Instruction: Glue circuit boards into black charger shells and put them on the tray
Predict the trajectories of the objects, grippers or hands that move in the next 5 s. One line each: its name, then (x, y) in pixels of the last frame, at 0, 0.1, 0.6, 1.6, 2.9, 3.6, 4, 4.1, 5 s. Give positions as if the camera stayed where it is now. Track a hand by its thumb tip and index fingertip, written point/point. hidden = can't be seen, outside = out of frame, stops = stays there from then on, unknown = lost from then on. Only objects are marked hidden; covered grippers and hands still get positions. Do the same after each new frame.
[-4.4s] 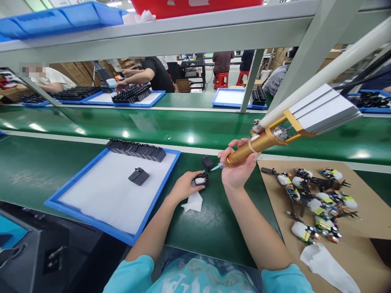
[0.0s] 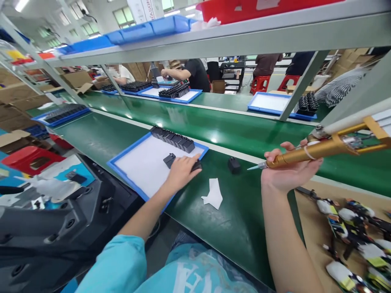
gold and silver glue dispenser: (339, 145) (342, 146) (342, 143) (347, 143) (347, 143) (349, 144) (351, 145) (350, 145) (342, 148)
black charger shell: (195, 166) (184, 164) (177, 164) stops
black charger shell: (234, 165) (234, 165) (234, 165) (240, 173) (238, 171) (239, 171) (239, 171) (239, 171) (243, 173)
left hand: (201, 170)/(200, 155) (189, 168)/(189, 156) (226, 173)/(224, 151) (246, 174)/(252, 173) (238, 169)/(242, 165) (243, 175)/(244, 163) (245, 176)/(245, 165) (245, 177)/(245, 165) (249, 181)/(248, 167)
right hand: (325, 160)/(303, 145) (324, 160)/(303, 145) (327, 160)/(303, 146) (327, 158)/(307, 146) (312, 158)/(298, 146) (300, 153)/(296, 145) (300, 153)/(293, 149) (300, 153)/(292, 151) (293, 159)/(283, 153)

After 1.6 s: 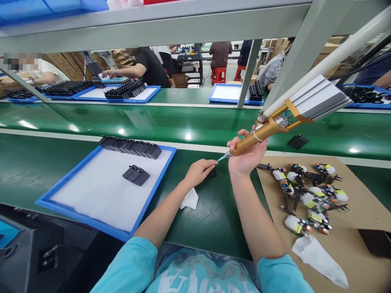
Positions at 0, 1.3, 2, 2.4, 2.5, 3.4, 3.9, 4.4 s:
gold and silver glue dispenser: (278, 123) (277, 124) (278, 124) (279, 125) (279, 125) (273, 130) (278, 126) (278, 125)
left hand: (214, 167)/(219, 164) (206, 164)/(209, 158) (212, 169)/(211, 157) (213, 169)/(211, 158) (213, 170)/(211, 158) (217, 173)/(214, 159) (211, 173)/(211, 162) (210, 163)/(214, 159)
right hand: (267, 139)/(253, 131) (256, 142)/(246, 133) (247, 139)/(244, 132) (247, 139)/(243, 136) (248, 139)/(243, 138) (241, 146)/(235, 142) (265, 144)/(245, 132) (264, 141)/(248, 133)

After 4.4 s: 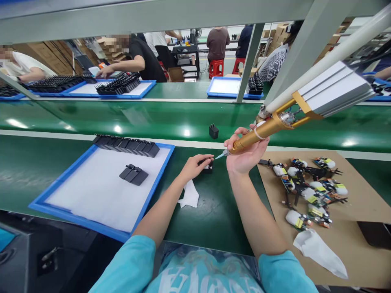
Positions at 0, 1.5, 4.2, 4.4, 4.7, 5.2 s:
gold and silver glue dispenser: (283, 120) (279, 122) (287, 122) (286, 122) (280, 124) (294, 121)
black charger shell: (206, 165) (144, 177) (104, 155) stops
black charger shell: (213, 131) (213, 131) (213, 131) (213, 131) (213, 131) (118, 112)
left hand: (210, 160)/(214, 156) (153, 179)/(149, 167) unknown
right hand: (267, 137)/(250, 129) (272, 138)/(252, 127) (276, 137)/(255, 126) (278, 139)/(254, 127) (272, 137)/(250, 126) (272, 137)/(253, 126)

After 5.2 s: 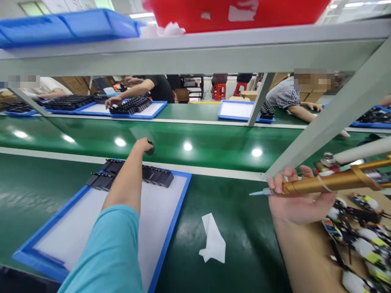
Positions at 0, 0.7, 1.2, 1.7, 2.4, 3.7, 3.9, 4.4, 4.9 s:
gold and silver glue dispenser: (374, 177) (349, 166) (342, 168) (361, 181) (360, 182) (377, 200) (377, 201) (354, 173) (349, 167)
black charger shell: (150, 148) (254, 219) (262, 236) (243, 225) (245, 219) (250, 225) (249, 224) (243, 222) (253, 225)
left hand: (156, 148)/(151, 142) (237, 210)/(236, 192) (232, 212)/(229, 201) (230, 208)/(227, 196) (233, 212)/(229, 198) (241, 222)/(237, 204) (241, 222)/(236, 204) (228, 212)/(225, 197) (237, 210)/(237, 201)
right hand: (342, 191)/(304, 170) (334, 185)/(304, 172) (332, 189)/(302, 174) (330, 198)/(298, 175) (306, 194)/(296, 178) (317, 216)/(296, 202) (325, 222)/(297, 196) (338, 194)/(301, 172) (333, 186)/(305, 170)

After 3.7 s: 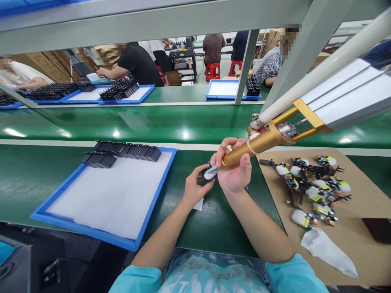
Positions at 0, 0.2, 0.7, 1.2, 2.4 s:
gold and silver glue dispenser: (282, 133) (281, 133) (285, 122) (286, 119) (283, 120)
black charger shell: (208, 173) (208, 173) (204, 172) (206, 172) (186, 180)
left hand: (213, 180)/(209, 166) (212, 180)/(209, 166) (205, 176)/(204, 165) (211, 172)/(213, 167) (179, 170)/(191, 165)
right hand: (245, 153)/(235, 147) (248, 155)/(237, 142) (274, 141)/(252, 129) (274, 137)/(257, 128) (280, 137)/(258, 128)

